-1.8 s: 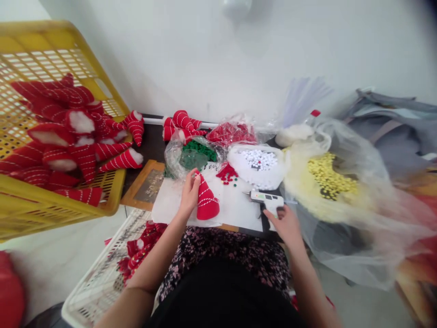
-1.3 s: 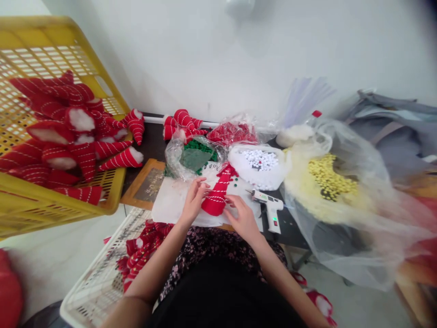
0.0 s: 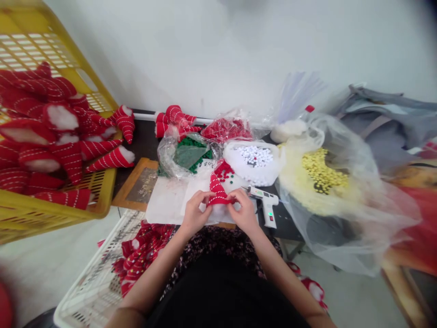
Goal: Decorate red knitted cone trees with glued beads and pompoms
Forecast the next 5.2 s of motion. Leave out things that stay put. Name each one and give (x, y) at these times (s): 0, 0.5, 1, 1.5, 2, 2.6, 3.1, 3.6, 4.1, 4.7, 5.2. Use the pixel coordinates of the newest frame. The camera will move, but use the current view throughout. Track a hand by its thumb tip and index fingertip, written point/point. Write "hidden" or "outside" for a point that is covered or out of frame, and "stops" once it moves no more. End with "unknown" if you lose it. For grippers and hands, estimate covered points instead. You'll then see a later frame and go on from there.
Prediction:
white hot glue gun: (266, 200) (266, 200) (266, 200) (266, 200) (266, 200) (266, 200) (266, 200) (265, 198) (278, 205) (264, 224) (265, 225)
left hand: (208, 205)/(215, 198) (210, 202)/(212, 196) (214, 189)/(213, 188) (209, 193)/(208, 191) (203, 189)/(204, 188) (219, 184)/(217, 178) (220, 175)/(216, 173) (219, 174)/(221, 169) (229, 177)/(225, 169) stops
right hand: (229, 203)/(226, 202) (228, 199)/(227, 197) (229, 196)/(227, 191) (227, 197)/(229, 195) (231, 201)/(225, 198) (235, 203)/(223, 197) (236, 204)/(221, 203) (263, 213)/(270, 208) (260, 217)/(263, 210) (259, 232)/(254, 243) (259, 235)/(258, 246)

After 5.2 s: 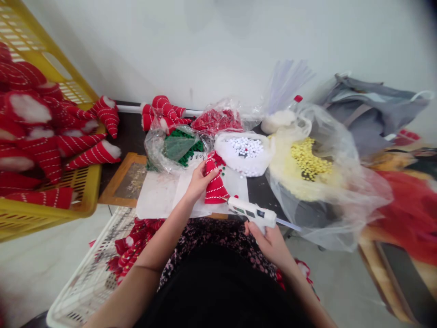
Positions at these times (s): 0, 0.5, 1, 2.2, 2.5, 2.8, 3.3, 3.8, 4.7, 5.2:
white hot glue gun: (255, 213) (261, 208) (250, 205) (251, 201) (260, 201) (252, 210) (254, 210) (262, 206) (253, 202) (254, 194)
left hand: (220, 169)/(216, 163) (218, 168)/(215, 165) (218, 169)/(215, 163) (213, 169)/(213, 165) (212, 171)/(216, 164) (223, 175)/(221, 166) (230, 177)/(224, 166) (225, 172)/(221, 169) (222, 173)/(220, 168) (213, 178)/(214, 166)
right hand: (249, 223)/(248, 233) (254, 216)/(246, 214) (245, 213)/(245, 223) (245, 208)/(240, 223) (252, 209)/(246, 213) (247, 218)/(243, 222) (249, 219)/(244, 216) (255, 215)/(249, 210) (248, 211)/(242, 205) (248, 203)/(242, 216)

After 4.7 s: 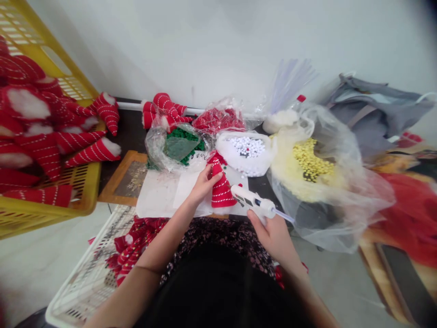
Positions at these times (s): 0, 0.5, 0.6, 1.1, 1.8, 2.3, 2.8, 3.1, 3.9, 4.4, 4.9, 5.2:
red knitted cone tree with white stripes: (221, 190) (216, 194) (216, 194) (215, 194) (219, 198) (220, 198) (220, 197) (215, 196) (214, 195) (212, 196) (217, 200) (217, 202)
white hot glue gun: (255, 202) (256, 194) (256, 194) (255, 198) (251, 192) (252, 194) (259, 193) (259, 191) (248, 185) (257, 189) stops
left hand: (223, 173)/(221, 167) (214, 178)/(215, 166) (214, 178)/(215, 166) (215, 177)/(215, 165) (219, 182)/(222, 169) (220, 182)/(222, 169) (217, 178)/(221, 170) (208, 165)/(221, 171) (212, 173)/(216, 168) (215, 175)/(208, 172) (213, 169)/(211, 176) (217, 172)/(217, 168)
right hand: (250, 211)/(244, 206) (250, 203)/(243, 216) (249, 203)/(244, 218) (249, 207)/(247, 222) (243, 203)/(238, 209) (245, 205)/(244, 217) (244, 199)/(239, 199) (246, 196)/(240, 199) (238, 183)/(243, 190) (232, 178)/(230, 172) (219, 178)/(219, 175) (218, 180)/(216, 173)

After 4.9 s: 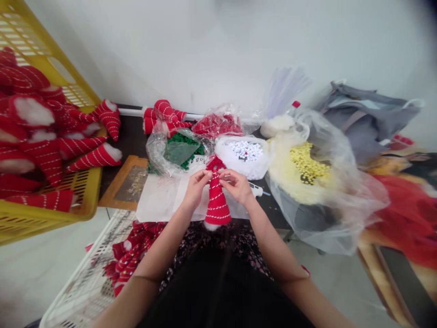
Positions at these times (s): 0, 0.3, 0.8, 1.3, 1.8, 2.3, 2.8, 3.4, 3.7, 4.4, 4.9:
red knitted cone tree with white stripes: (217, 203) (216, 205) (219, 206) (219, 206) (224, 207) (225, 208) (224, 207) (221, 207) (222, 208) (223, 209) (212, 192)
white hot glue gun: (254, 190) (254, 190) (254, 190) (254, 190) (254, 190) (254, 190) (249, 190) (265, 182) (260, 196) (250, 198) (250, 194)
left hand: (213, 173)/(210, 179) (216, 176)/(216, 172) (215, 176)/(213, 174) (214, 176)/(213, 174) (215, 177)/(214, 175) (216, 177)/(215, 175) (214, 177)/(213, 175) (209, 177)/(209, 174) (212, 178)/(212, 175) (215, 178)/(214, 175) (205, 165)/(203, 163)
right hand: (218, 181)/(219, 179) (217, 183)/(215, 176) (219, 181)/(214, 178) (221, 180)/(215, 180) (223, 180)/(217, 184) (224, 179)/(218, 185) (248, 192)/(255, 196) (257, 196)/(266, 193) (250, 205)/(248, 212) (243, 207)/(241, 208) (243, 197)/(255, 210)

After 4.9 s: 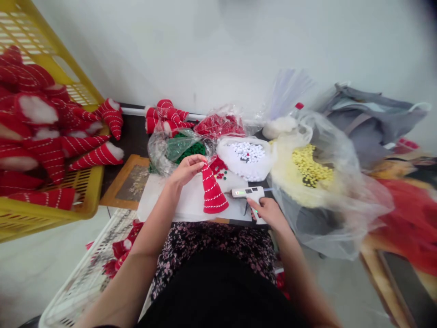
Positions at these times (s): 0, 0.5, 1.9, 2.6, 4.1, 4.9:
right hand: (244, 198)/(256, 212) (226, 180)/(221, 177) (212, 186)/(205, 191) (222, 196)/(218, 199) (230, 187)/(228, 187) (230, 173)/(224, 171)

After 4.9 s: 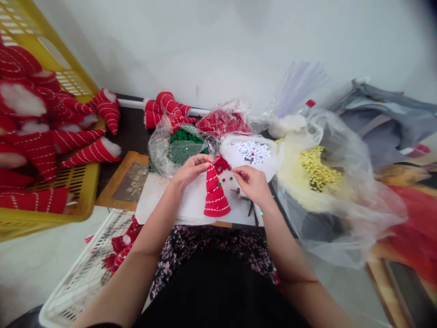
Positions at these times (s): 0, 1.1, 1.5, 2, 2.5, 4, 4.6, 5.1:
small white bead: hidden hidden hidden hidden hidden (246, 177) (227, 187) (227, 193)
right hand: (234, 175)/(227, 172) (212, 167)/(208, 170) (221, 177)/(218, 180) (222, 174)/(220, 174) (242, 156)/(239, 158) (246, 177)/(248, 176) (228, 190)/(225, 190) (229, 191)/(227, 193)

